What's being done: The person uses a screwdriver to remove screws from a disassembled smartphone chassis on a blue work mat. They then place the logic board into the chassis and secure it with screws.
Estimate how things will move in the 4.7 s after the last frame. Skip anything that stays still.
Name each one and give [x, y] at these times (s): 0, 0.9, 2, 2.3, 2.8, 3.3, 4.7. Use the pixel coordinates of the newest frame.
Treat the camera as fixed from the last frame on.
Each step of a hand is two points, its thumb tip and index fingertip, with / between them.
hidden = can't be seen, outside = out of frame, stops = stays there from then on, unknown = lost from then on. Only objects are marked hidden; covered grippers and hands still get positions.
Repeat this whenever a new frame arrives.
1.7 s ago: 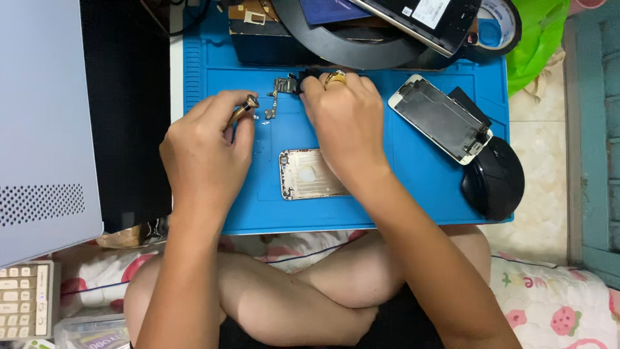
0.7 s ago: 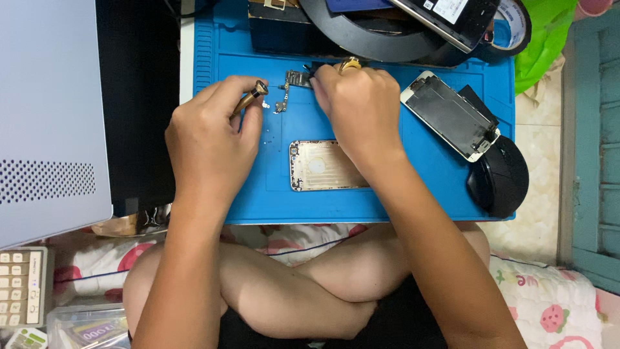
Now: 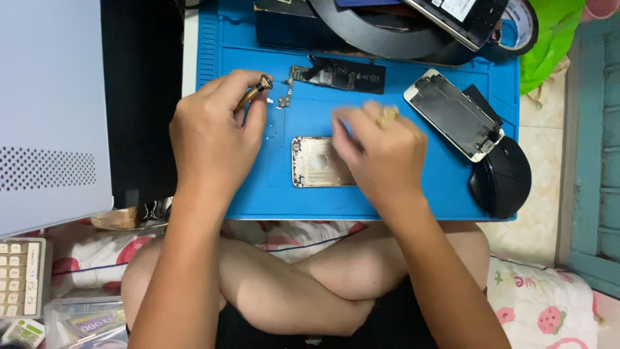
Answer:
gold precision screwdriver: [252, 94] [248, 95] [261, 102] [263, 102] stops
small black flex cable: [316, 68] [320, 97] [311, 154] [308, 152] [307, 165] [309, 155] [307, 153]
left hand: [257, 95]/[266, 84] [254, 96]/[262, 83] [267, 102]/[274, 93] [268, 101]/[275, 94] [268, 105]/[275, 96] [271, 104]/[276, 95] [275, 105]/[278, 101]
right hand: [342, 115]/[340, 120] [324, 107]/[332, 107] [316, 160]/[318, 160] [309, 162]/[313, 159] [310, 174]/[311, 157] [294, 182]/[299, 166] [294, 193]/[294, 154]

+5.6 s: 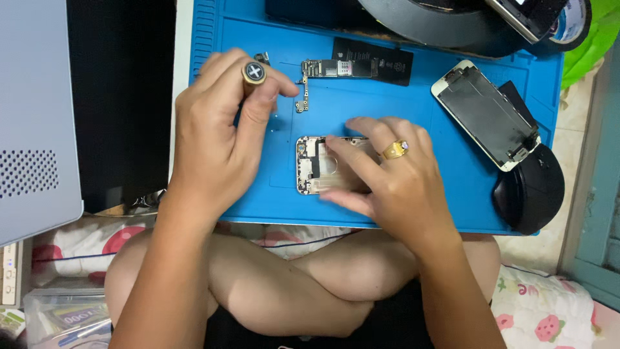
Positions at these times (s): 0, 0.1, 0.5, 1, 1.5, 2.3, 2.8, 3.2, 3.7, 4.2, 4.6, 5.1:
gold precision screwdriver: [252, 83] [231, 82] [279, 100] [289, 103] [288, 104] [291, 106] [291, 104] [192, 68] [199, 60] [212, 67] [241, 80] [257, 87]
left hand: [271, 79]/[291, 92] [254, 73]/[278, 96] [303, 99]/[298, 101] [315, 105]/[309, 108] [313, 104]/[309, 110] [318, 108]/[311, 112] [318, 107]/[311, 112] [218, 69]/[201, 55] [220, 60]/[205, 49] [232, 65]/[218, 54] [260, 80]/[251, 71] [279, 93]/[268, 82]
right hand: [316, 196]/[332, 142] [316, 207]/[332, 144] [314, 201]/[332, 146] [314, 201]/[333, 146] [314, 201]/[333, 148] [318, 199]/[340, 149] [320, 197]/[340, 148] [320, 196]/[347, 152] [327, 180]/[354, 132] [375, 146]/[363, 149] [371, 145]/[362, 147] [368, 144]/[361, 148]

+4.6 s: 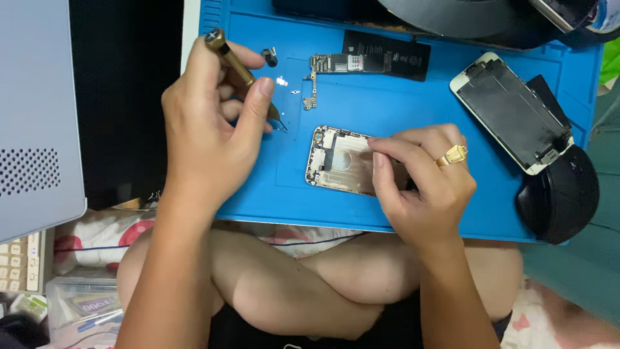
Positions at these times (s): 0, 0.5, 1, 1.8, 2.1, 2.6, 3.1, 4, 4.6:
gold precision screwdriver: [244, 77] [262, 84] [309, 113] [317, 117] [319, 118] [320, 119] [282, 100] [312, 127] [318, 130]
left hand: [264, 76]/[255, 67] [284, 89]/[273, 79] [325, 118]/[322, 97] [334, 125]/[329, 101] [336, 127]/[331, 105] [339, 128]/[331, 107] [307, 105]/[250, 45] [323, 133]/[310, 113] [328, 136]/[321, 120]
right hand: [382, 145]/[372, 146] [379, 144]/[371, 148] [346, 159]/[361, 153] [349, 156]/[363, 166] [348, 157]/[365, 166] [338, 171]/[367, 152] [349, 183]/[374, 142] [338, 172]/[360, 135] [340, 170]/[361, 135]

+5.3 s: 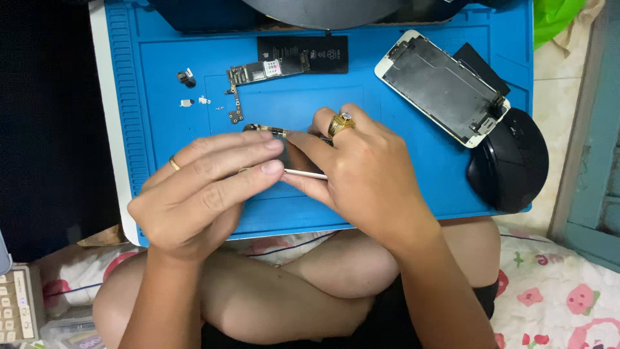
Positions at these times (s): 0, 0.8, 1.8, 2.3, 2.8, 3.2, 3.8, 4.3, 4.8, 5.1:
gold precision screwdriver: hidden hidden [248, 170] [136, 146] [158, 114] [142, 101] [188, 122] [213, 128] stops
open phone chassis: [300, 154] [300, 153] [300, 154] [297, 163] stops
left hand: [259, 172]/[281, 165] [261, 171]/[278, 168] [254, 173]/[289, 174] [102, 123]/[72, 113] [180, 122]/[130, 65] [163, 97]/[87, 55] [202, 117]/[135, 81] [234, 126]/[172, 87] [234, 129]/[172, 86] [239, 133]/[173, 95]
right hand: [278, 167]/[289, 137] [279, 170]/[291, 138] [282, 169]/[293, 139] [281, 195]/[288, 128] [287, 197]/[289, 138] [286, 158]/[285, 145] [277, 162]/[282, 147] [273, 168]/[283, 165] [273, 170]/[289, 172] [269, 170]/[293, 169]

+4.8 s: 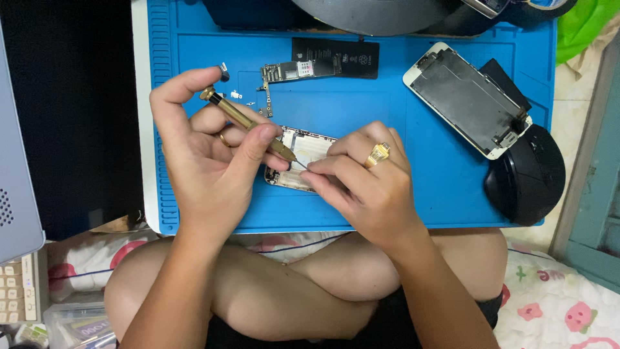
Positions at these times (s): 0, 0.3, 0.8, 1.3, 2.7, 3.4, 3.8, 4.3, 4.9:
gold precision screwdriver: [252, 126] [252, 129] [235, 126] [248, 149] hidden [303, 172] [305, 162] [306, 163] [308, 174]
left hand: [270, 126]/[216, 81] [275, 130]/[217, 89] [242, 119]/[186, 90] [248, 153]/[204, 120] [308, 173]/[303, 162] [316, 180]/[301, 188] [307, 176]/[293, 187] [312, 179]/[296, 191] [313, 183]/[305, 189]
right hand: [300, 169]/[315, 172] [296, 169]/[320, 169] [322, 196]/[332, 149] [352, 180]/[339, 146] [340, 159]/[341, 157] [342, 157]/[347, 155] [338, 158]/[347, 156] [346, 155]/[345, 157] [343, 154]/[348, 157]

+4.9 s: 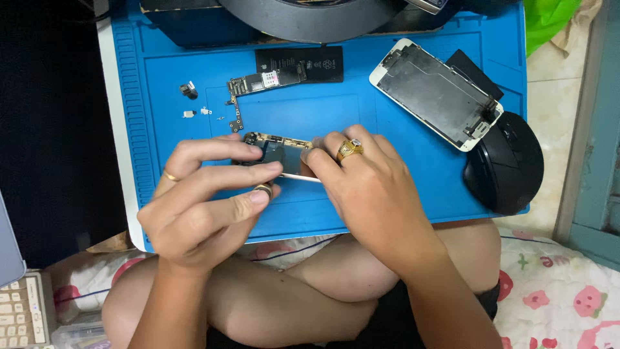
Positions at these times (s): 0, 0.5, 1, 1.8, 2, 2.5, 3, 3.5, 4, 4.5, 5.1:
gold precision screwdriver: [267, 182] [266, 183] [271, 184] [269, 182] [269, 183] [266, 183] [228, 184] [150, 170] [150, 153] [169, 131] [182, 120]
open phone chassis: [297, 160] [298, 160] [298, 160] [298, 159] [298, 159] [299, 159] [297, 168] [296, 170] [295, 168] [295, 167] [319, 168]
left hand: [274, 191]/[264, 198] [267, 192]/[259, 201] [279, 191]/[268, 200] [276, 191]/[265, 200] [278, 191]/[265, 199] [274, 192]/[263, 202] [238, 193]/[212, 208] [139, 167]/[87, 189] [142, 135]/[106, 153] [176, 129]/[155, 121] [199, 115]/[202, 105]
right hand: [313, 158]/[320, 160] [316, 162]/[320, 160] [318, 160]/[316, 156] [315, 159]/[317, 157] [314, 162]/[316, 160] [315, 162]/[317, 158] [292, 199]/[309, 165] [297, 202]/[287, 135] [287, 199]/[279, 140] [290, 200]/[277, 139] [326, 198]/[289, 146]

